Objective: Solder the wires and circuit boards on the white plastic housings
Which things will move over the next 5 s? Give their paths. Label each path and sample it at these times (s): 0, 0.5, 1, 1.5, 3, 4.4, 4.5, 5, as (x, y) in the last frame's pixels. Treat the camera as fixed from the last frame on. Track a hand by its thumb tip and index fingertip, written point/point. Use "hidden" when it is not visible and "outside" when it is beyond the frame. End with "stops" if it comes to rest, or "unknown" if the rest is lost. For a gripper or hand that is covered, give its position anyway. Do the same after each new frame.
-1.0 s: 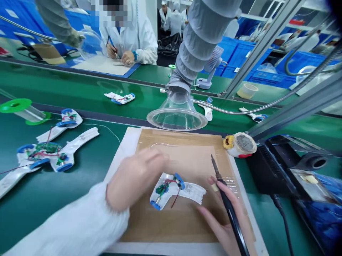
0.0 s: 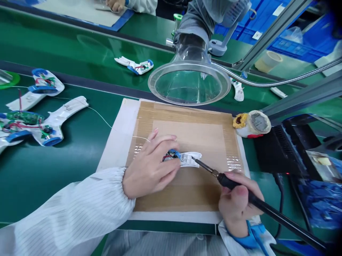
black soldering iron: (235, 186) (228, 187) (232, 191) (229, 183) (207, 172) (230, 191) (228, 189) (216, 173)
white plastic housing with circuit board: (181, 159) (181, 159) (173, 162) (172, 162) (171, 166) (175, 163) stops
thin solder wire: (134, 137) (135, 138) (116, 111) (144, 121) (138, 128) stops
left hand: (175, 161)/(175, 168) (175, 157)/(176, 165) (175, 148)/(176, 154) (181, 147)/(177, 152) (178, 158)/(180, 161) (175, 158)/(176, 164) stops
right hand: (237, 189)/(222, 178) (216, 179)/(208, 177) (224, 183)/(212, 179) (219, 175)/(210, 171) (193, 163)/(190, 151) (222, 184)/(211, 180) (219, 183)/(209, 179) (201, 167)/(201, 156)

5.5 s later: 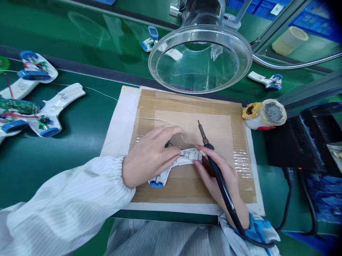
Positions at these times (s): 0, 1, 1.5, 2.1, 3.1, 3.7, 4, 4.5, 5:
black soldering iron: (216, 169) (244, 170) (229, 177) (214, 173) (216, 170) (235, 183) (232, 182) (233, 183) (228, 181)
white plastic housing with circuit board: (177, 158) (179, 157) (177, 161) (110, 21) stops
white plastic housing with circuit board: (56, 108) (56, 108) (56, 108) (50, 99) (173, 158) stops
thin solder wire: (139, 117) (139, 117) (139, 117) (139, 117) (108, 95) (111, 98) stops
left hand: (179, 151)/(178, 157) (178, 150)/(179, 158) (177, 157)/(177, 152) (88, 92)/(72, 89) (168, 133)/(176, 134) (167, 147)/(169, 151) (167, 145)/(169, 151) (169, 142)/(170, 149) (169, 137)/(171, 143)
right hand: (196, 160)/(197, 148) (234, 167)/(222, 158) (193, 170)/(208, 160) (188, 173)/(196, 160) (198, 163)/(199, 148) (224, 174)/(216, 170) (216, 175)/(210, 172) (219, 175)/(212, 173) (214, 173)/(209, 170)

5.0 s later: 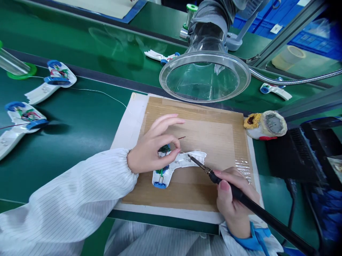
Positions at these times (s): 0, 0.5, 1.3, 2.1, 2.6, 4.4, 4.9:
black soldering iron: (230, 187) (229, 174) (236, 190) (217, 169) (215, 170) (211, 174) (244, 174)
white plastic housing with circuit board: (175, 162) (176, 162) (183, 156) (183, 156) (184, 156) hidden hidden
white plastic housing with circuit board: (52, 82) (52, 82) (52, 82) (52, 82) (52, 82) (43, 76) (165, 153)
thin solder wire: (124, 105) (147, 116) stops
left hand: (173, 141)/(175, 147) (183, 144)/(190, 151) (181, 152)/(181, 159) (181, 152)/(181, 158) (181, 149)/(182, 156) (76, 78)/(73, 78) (185, 173)/(195, 163)
right hand: (217, 179)/(211, 175) (211, 165)/(213, 155) (227, 182)/(215, 178) (201, 163)/(202, 150) (198, 163)/(199, 150) (189, 176)/(199, 161) (214, 170)/(234, 156)

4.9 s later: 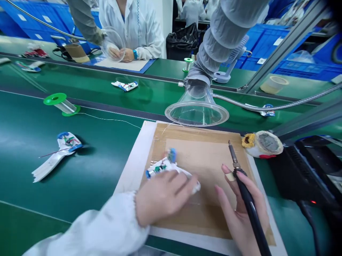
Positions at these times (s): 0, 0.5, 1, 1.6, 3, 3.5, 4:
black soldering iron: (244, 192) (224, 201) (224, 189) (218, 184) (233, 208) (237, 203) (239, 205)
white plastic housing with circuit board: (170, 169) (190, 188) (183, 180) (180, 177) (183, 175) stops
thin solder wire: (152, 137) (152, 137) (137, 126) (133, 128) (155, 149) stops
left hand: (186, 187)/(195, 179) (193, 168)/(191, 175) (179, 130)/(183, 133) (179, 156)/(184, 156) (182, 167)/(184, 172) (185, 165)/(187, 170) (185, 165)/(187, 170)
right hand: (216, 188)/(231, 173) (205, 197)/(208, 178) (203, 185)/(210, 167) (200, 180)/(205, 163) (227, 200)/(216, 197) (226, 194)/(217, 190) (230, 198)/(220, 194)

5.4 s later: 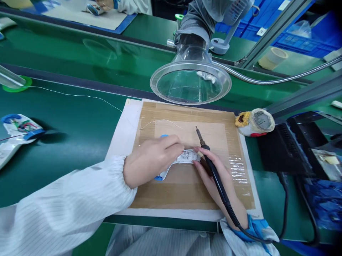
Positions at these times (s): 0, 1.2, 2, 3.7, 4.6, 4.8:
black soldering iron: (213, 169) (218, 168) (211, 169) (205, 171) (229, 169) (226, 173)
white plastic housing with circuit board: (176, 158) (179, 157) (179, 158) (150, 63) stops
white plastic housing with circuit board: hidden (58, 49) (58, 49) hidden (142, 147) (172, 166)
right hand: (195, 160)/(195, 149) (203, 161)/(202, 150) (194, 162)/(193, 151) (185, 175)/(191, 158) (205, 163)/(219, 150) (199, 170)/(213, 152)

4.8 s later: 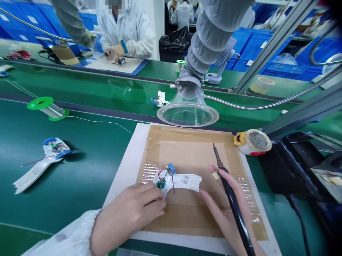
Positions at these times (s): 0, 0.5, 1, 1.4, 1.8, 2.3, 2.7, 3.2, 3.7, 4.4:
black soldering iron: (230, 193) (217, 197) (222, 191) (236, 213) (232, 212) (234, 210) (232, 207) (241, 197) (215, 193) (233, 208)
white plastic housing with circuit board: (175, 181) (176, 185) (175, 181) (178, 182) (179, 183) (179, 182) (180, 182) (178, 182) (183, 178) (182, 178)
thin solder wire: (146, 149) (146, 149) (137, 128) (148, 153) (148, 153) (148, 153) (148, 153) (151, 145) stops
left hand: (166, 203)/(167, 208) (177, 156)/(172, 164) (177, 154)/(182, 153) (181, 176)/(183, 179) (183, 176)/(184, 179) (186, 172)/(186, 175) (187, 174)/(187, 178) (176, 148)/(181, 152) (182, 169)/(183, 175) (182, 172)/(183, 179)
right hand: (204, 189)/(215, 171) (200, 190)/(199, 174) (204, 184)/(206, 170) (227, 204)/(216, 200) (222, 201)/(211, 199) (226, 200)/(214, 196) (221, 198)/(211, 194) (229, 192)/(222, 178) (199, 182)/(195, 169) (221, 199)/(212, 196)

